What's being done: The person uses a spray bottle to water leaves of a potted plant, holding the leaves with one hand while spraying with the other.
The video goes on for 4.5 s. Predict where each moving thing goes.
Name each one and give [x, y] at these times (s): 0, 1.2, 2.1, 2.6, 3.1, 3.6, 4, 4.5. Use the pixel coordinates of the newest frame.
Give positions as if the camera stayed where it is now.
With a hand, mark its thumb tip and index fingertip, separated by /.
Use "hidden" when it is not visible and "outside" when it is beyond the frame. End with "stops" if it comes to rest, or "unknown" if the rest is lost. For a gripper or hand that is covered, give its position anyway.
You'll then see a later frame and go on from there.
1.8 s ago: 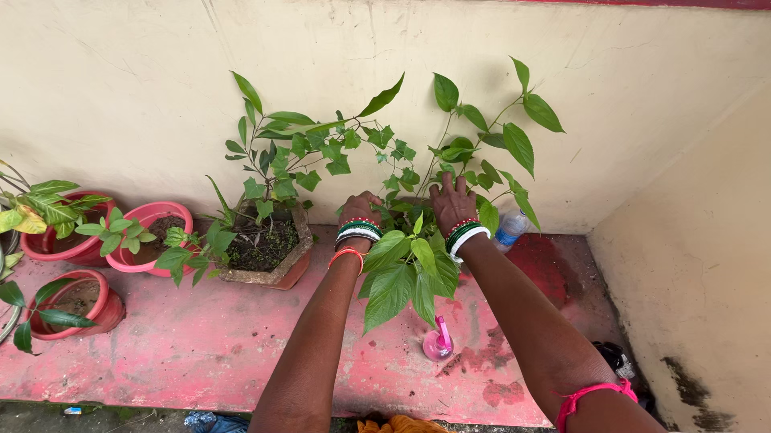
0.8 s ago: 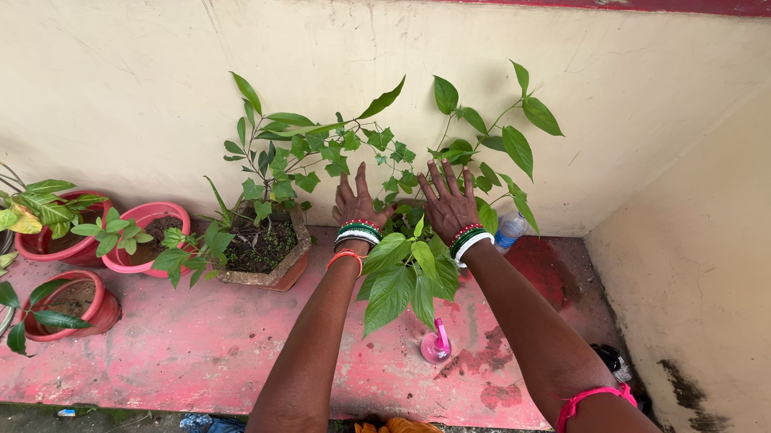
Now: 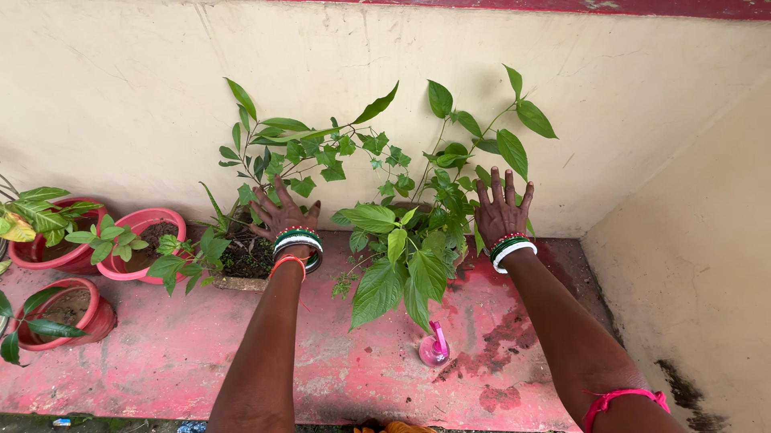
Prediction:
left hand: [320, 206]/[272, 174] [357, 185]/[321, 154] [384, 188]/[359, 144] [292, 212]/[261, 166] [436, 125]/[441, 58] [318, 170]/[285, 129] [397, 170]/[381, 107] [243, 210]/[183, 221]
right hand: [477, 207]/[480, 179] [432, 191]/[434, 162] [404, 199]/[401, 166] [513, 179]/[522, 152] [389, 149]/[387, 109] [502, 163]/[508, 135] [390, 131]/[385, 87] [531, 150]/[573, 146]

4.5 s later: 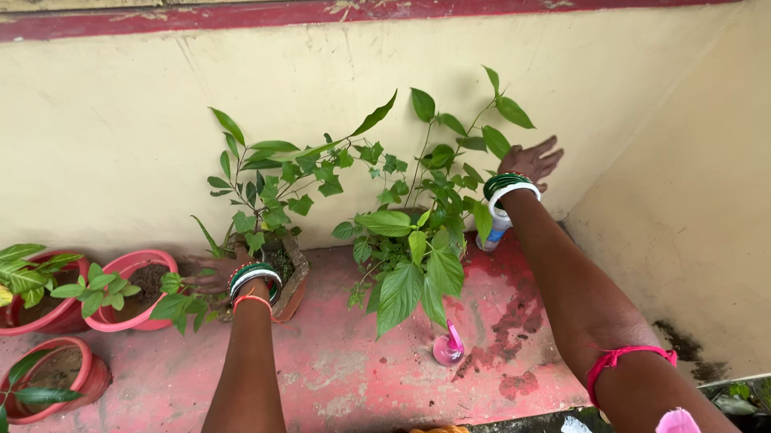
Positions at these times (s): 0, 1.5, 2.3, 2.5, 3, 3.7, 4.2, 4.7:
pink spray bottle: [448, 348] [448, 348] [448, 348] [448, 348] [448, 348] [448, 348] [448, 348] [472, 322]
left hand: [243, 239]/[182, 259] [407, 262]/[402, 257] [399, 273]/[399, 261] [408, 285]/[402, 257] [343, 287]/[348, 277] [381, 351]/[382, 342] [419, 364]/[419, 355] [452, 356]/[454, 349]
right hand: [520, 146]/[558, 138] [444, 232]/[433, 241] [429, 258]/[423, 242] [431, 264]/[424, 241] [458, 237]/[440, 241] [467, 279]/[459, 280] [468, 329]/[464, 320] [463, 330]/[469, 309]

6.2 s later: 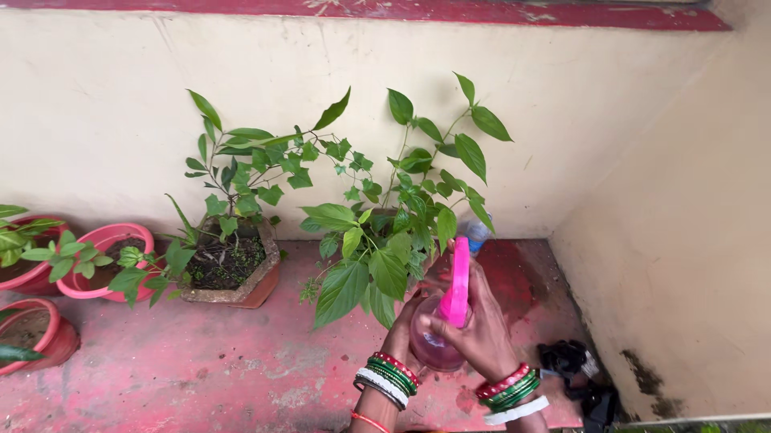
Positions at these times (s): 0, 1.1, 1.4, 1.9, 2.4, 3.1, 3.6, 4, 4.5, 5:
pink spray bottle: [445, 320] [421, 324] [401, 332] [420, 341] [416, 357] [439, 368] [438, 367] [435, 370] [439, 370] [442, 371]
left hand: [416, 293]/[441, 293] [403, 249]/[408, 239] [393, 249]/[397, 239] [379, 244]/[384, 237] [395, 264]/[385, 239] [366, 256]/[373, 247] [378, 262]/[378, 248] [389, 271]/[384, 250] [384, 271]/[383, 252] [365, 259]/[389, 256]
right hand: [420, 319]/[454, 250] [437, 298]/[436, 290] [419, 306]/[422, 283] [421, 306]/[425, 295] [423, 319]/[424, 296] [422, 326]/[425, 316] [421, 326]/[423, 310] [423, 328]/[420, 308] [424, 327]/[427, 317] [428, 328]/[432, 323]

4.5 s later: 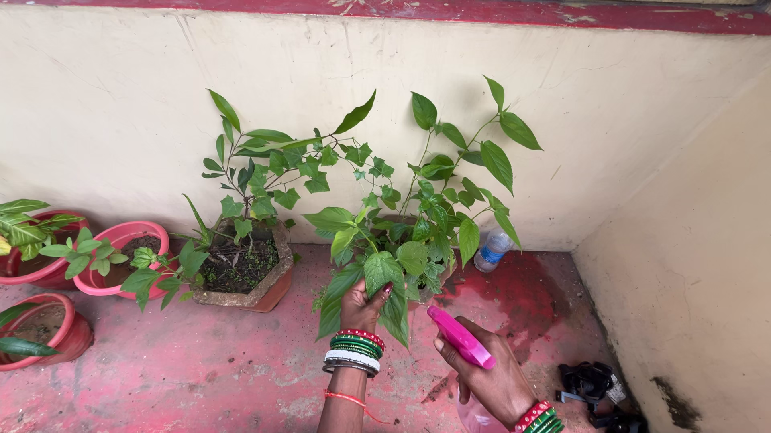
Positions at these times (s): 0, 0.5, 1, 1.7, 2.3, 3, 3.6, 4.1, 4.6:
pink spray bottle: [477, 382] [480, 385] [475, 390] [477, 393] [482, 389] [486, 395] stops
left hand: [392, 290]/[390, 271] [374, 277]/[396, 275] [411, 307]/[407, 277] [414, 305]/[409, 270] [410, 287]/[418, 281] [417, 299]/[415, 286] [420, 307]/[420, 288] [426, 314]/[418, 286] [411, 298]/[417, 290]
right hand: [438, 345]/[439, 336] [441, 347]/[445, 342] [439, 353]/[436, 339] [436, 351]/[440, 344] [443, 344]/[453, 344] [446, 349]/[455, 337] [445, 351]/[452, 343] [449, 351]/[456, 339] [449, 349]/[458, 336]

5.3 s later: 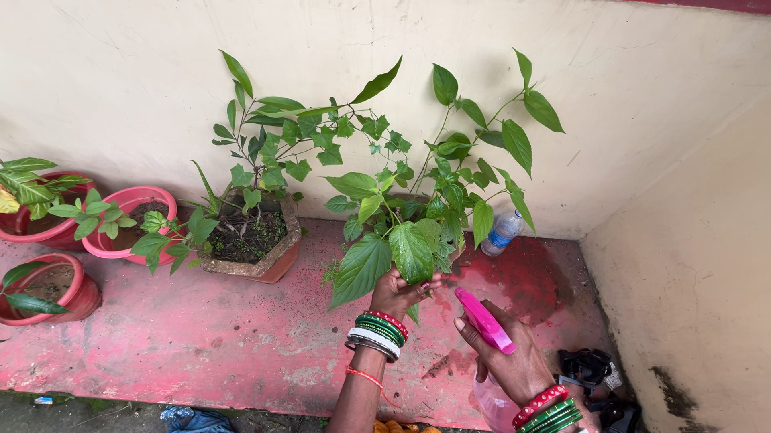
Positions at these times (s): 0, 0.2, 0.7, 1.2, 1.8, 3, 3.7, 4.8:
left hand: [424, 282]/[425, 269] [411, 265]/[423, 265] [406, 245]/[412, 240] [420, 252]/[432, 252] [424, 265]/[433, 258] [423, 278]/[426, 270] [426, 286]/[429, 272] [408, 246]/[415, 239]
right hand: [455, 322]/[462, 299] [456, 323]/[462, 301] [458, 321]/[462, 308] [452, 318]/[459, 308] [454, 319]/[459, 310] [457, 315]/[465, 305] [459, 319]/[463, 313] [455, 323]/[459, 321]

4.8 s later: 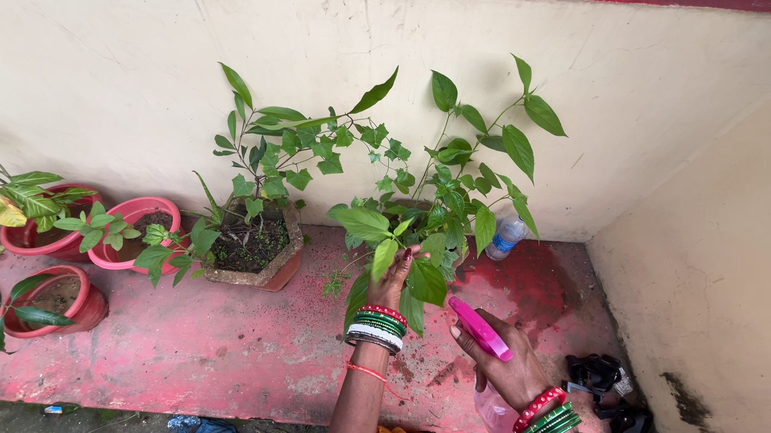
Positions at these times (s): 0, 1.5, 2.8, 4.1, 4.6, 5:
left hand: [408, 254]/[415, 247] [413, 261]/[424, 260] [404, 264]/[411, 260] [423, 270]/[425, 262] [426, 288]/[424, 275] [425, 291]/[425, 276]
right hand: [455, 331]/[459, 329] [461, 321]/[469, 307] [461, 328]/[466, 312] [460, 334]/[464, 319] [459, 338]/[464, 325] [460, 339]/[464, 327]

